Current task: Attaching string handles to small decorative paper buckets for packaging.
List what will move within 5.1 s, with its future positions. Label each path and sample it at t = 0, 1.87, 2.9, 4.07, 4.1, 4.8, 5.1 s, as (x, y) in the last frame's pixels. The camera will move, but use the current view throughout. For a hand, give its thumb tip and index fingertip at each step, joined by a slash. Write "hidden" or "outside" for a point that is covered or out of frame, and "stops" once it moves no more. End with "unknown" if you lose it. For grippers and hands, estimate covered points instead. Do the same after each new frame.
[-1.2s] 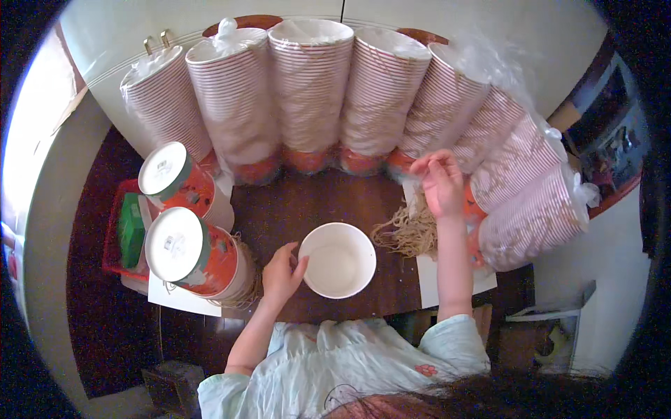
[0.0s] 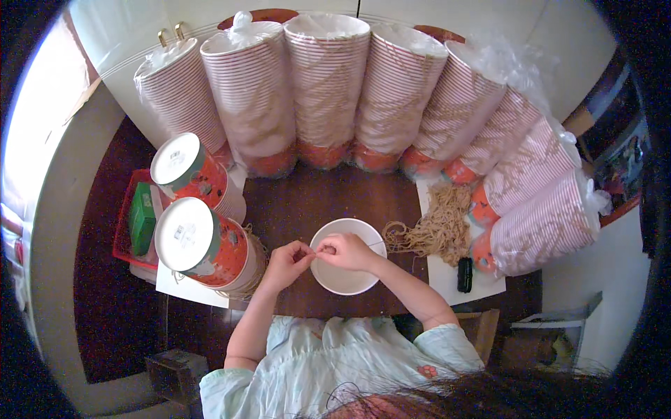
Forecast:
piece of tan twine: (351, 249) (323, 253) (314, 235) (306, 238) stops
left hand: (313, 256)/(311, 255) (281, 248)/(283, 249) (289, 233)/(291, 232) (299, 243)/(295, 240) (299, 243)/(296, 239) (297, 251)/(294, 246) (291, 244)/(289, 239)
right hand: (320, 256)/(321, 252) (353, 254)/(347, 243) (334, 252)/(330, 239) (309, 253)/(311, 249) (308, 250)/(309, 245) (305, 244)/(309, 241) (305, 244)/(308, 241)

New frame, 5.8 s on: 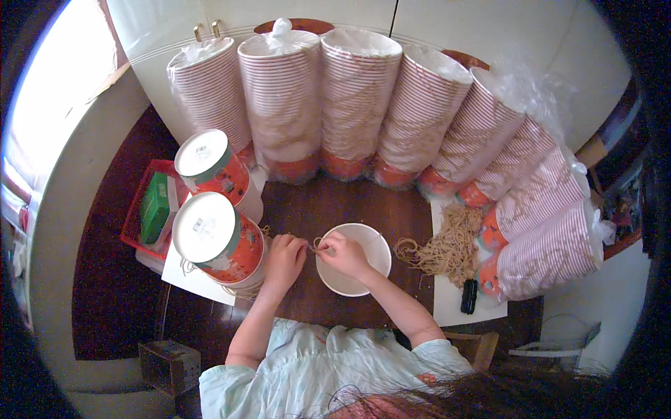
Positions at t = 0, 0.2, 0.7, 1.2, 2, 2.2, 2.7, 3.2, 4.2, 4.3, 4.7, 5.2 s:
left hand: (302, 248)/(303, 244) (307, 249)/(310, 243) (311, 253)/(311, 247) (308, 248)/(308, 243) (313, 252)/(312, 241) (312, 253)/(310, 232) (312, 250)/(306, 230) (311, 247)/(308, 228) (301, 238)/(299, 239) (301, 238)/(298, 240) (309, 250)/(306, 240) (313, 244)/(310, 240)
right hand: (319, 252)/(323, 249) (318, 251)/(323, 246) (319, 250)/(324, 246) (319, 251)/(322, 247) (320, 250)/(322, 244) (321, 248)/(322, 243) (324, 244)/(326, 235) (320, 248)/(318, 242) (326, 248)/(326, 245) (327, 248)/(326, 246) (324, 239)/(326, 237) (320, 231)/(323, 223)

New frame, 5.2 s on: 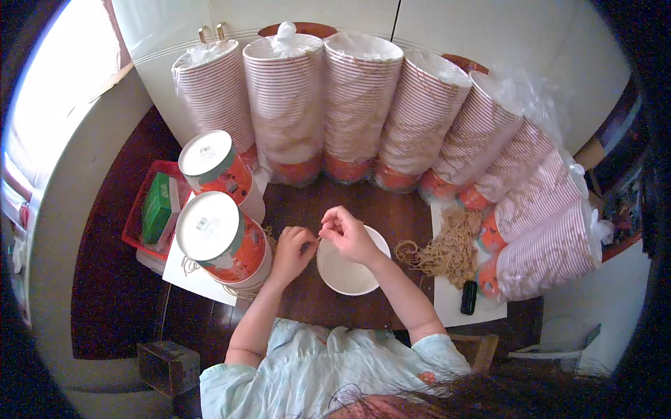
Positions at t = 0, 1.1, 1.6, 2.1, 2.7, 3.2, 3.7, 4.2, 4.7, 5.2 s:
open paper bucket with white interior: (354, 260) (354, 260) (354, 260) (354, 260) (358, 260) (363, 252) stops
piece of tan twine: (319, 238) (322, 241) (321, 238) (356, 246) (403, 293) (372, 255) (346, 257) (334, 260) (338, 247) (338, 247)
left hand: (315, 245)/(312, 241) (319, 252)/(315, 247) (313, 249)/(312, 248) (313, 254)/(313, 253) (363, 231)/(368, 223) (335, 274)/(329, 244) (332, 255)/(336, 258) (332, 256)/(329, 263) (324, 244)/(325, 241) (325, 247)/(329, 243)
right hand: (322, 231)/(325, 224) (325, 232)/(328, 225) (329, 228)/(332, 223) (396, 242)/(394, 242) (442, 314)/(431, 309) (378, 253)/(375, 253) (350, 261)/(349, 257) (340, 264)/(341, 261) (339, 247)/(340, 245) (341, 246)/(343, 245)

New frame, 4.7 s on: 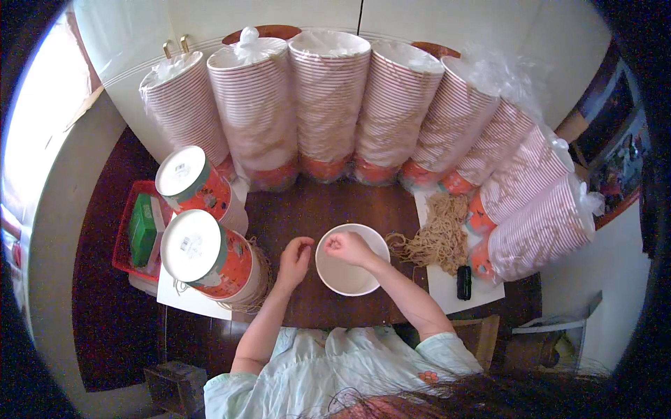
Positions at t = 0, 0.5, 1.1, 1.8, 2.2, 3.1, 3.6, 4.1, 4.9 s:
left hand: (310, 248)/(311, 244) (312, 250)/(316, 245) (313, 252)/(316, 245) (296, 261)/(299, 263) (324, 258)/(323, 254) (312, 256)/(309, 253) (308, 262)/(303, 257) (307, 260)/(305, 254) (311, 258)/(313, 257)
right hand: (326, 248)/(327, 247) (328, 248)/(330, 245) (326, 248)/(327, 245) (335, 260)/(332, 250) (334, 252)/(328, 250) (318, 261)/(319, 258) (317, 255)/(321, 253) stops

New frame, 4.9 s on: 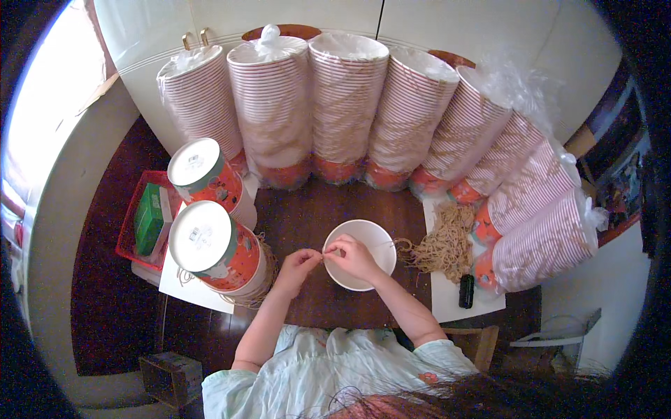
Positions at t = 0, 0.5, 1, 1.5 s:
left hand: (318, 257)/(320, 256) (318, 257)/(323, 257) (317, 256)/(315, 255) (308, 251)/(306, 252)

